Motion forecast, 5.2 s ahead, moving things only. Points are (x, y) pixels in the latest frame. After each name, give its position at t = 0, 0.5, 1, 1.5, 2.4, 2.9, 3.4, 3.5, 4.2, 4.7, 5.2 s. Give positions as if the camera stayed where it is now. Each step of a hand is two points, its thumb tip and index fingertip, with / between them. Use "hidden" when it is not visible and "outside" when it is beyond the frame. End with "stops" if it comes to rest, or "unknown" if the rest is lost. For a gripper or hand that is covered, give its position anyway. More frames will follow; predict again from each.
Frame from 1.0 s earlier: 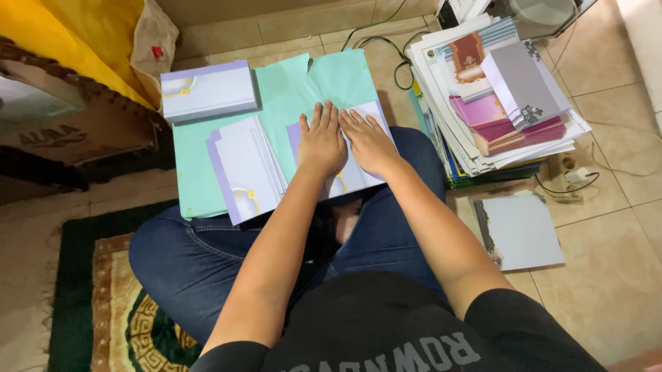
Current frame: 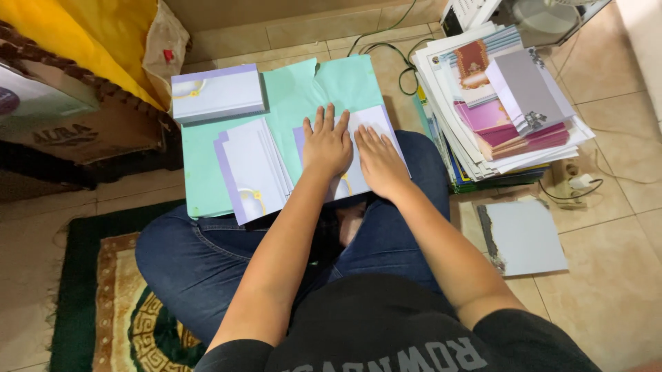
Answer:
right hand: (362, 156)/(355, 132) (356, 141)/(348, 117) (369, 176)/(353, 155) (358, 141)/(341, 117) (361, 152)/(352, 127) (360, 151)/(351, 127) (368, 172)/(351, 150) (369, 176)/(353, 154) (369, 179)/(353, 155) (355, 137)/(343, 114) (368, 173)/(357, 148)

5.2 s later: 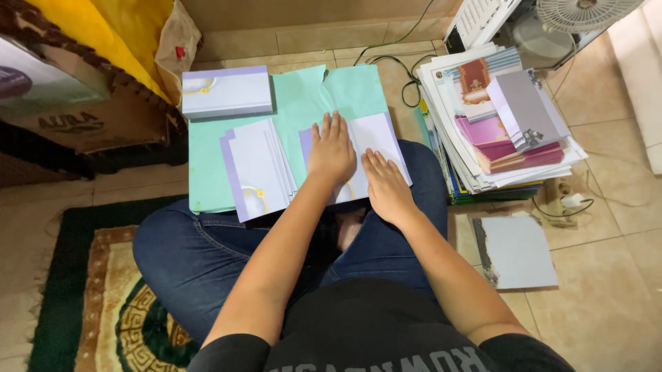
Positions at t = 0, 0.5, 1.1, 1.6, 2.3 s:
lavender and white invitation card with gold ornament: (338, 162) (344, 162) (262, 152) (258, 166) (258, 166)
left hand: (351, 143)/(346, 122) (367, 205)/(371, 169) (273, 192)/(287, 159) (353, 177)/(357, 156) (367, 161)/(363, 137)
right hand: (371, 179)/(362, 155) (368, 147)/(356, 130) (366, 148)/(356, 131) (367, 147)/(359, 129) (393, 154)/(403, 148)

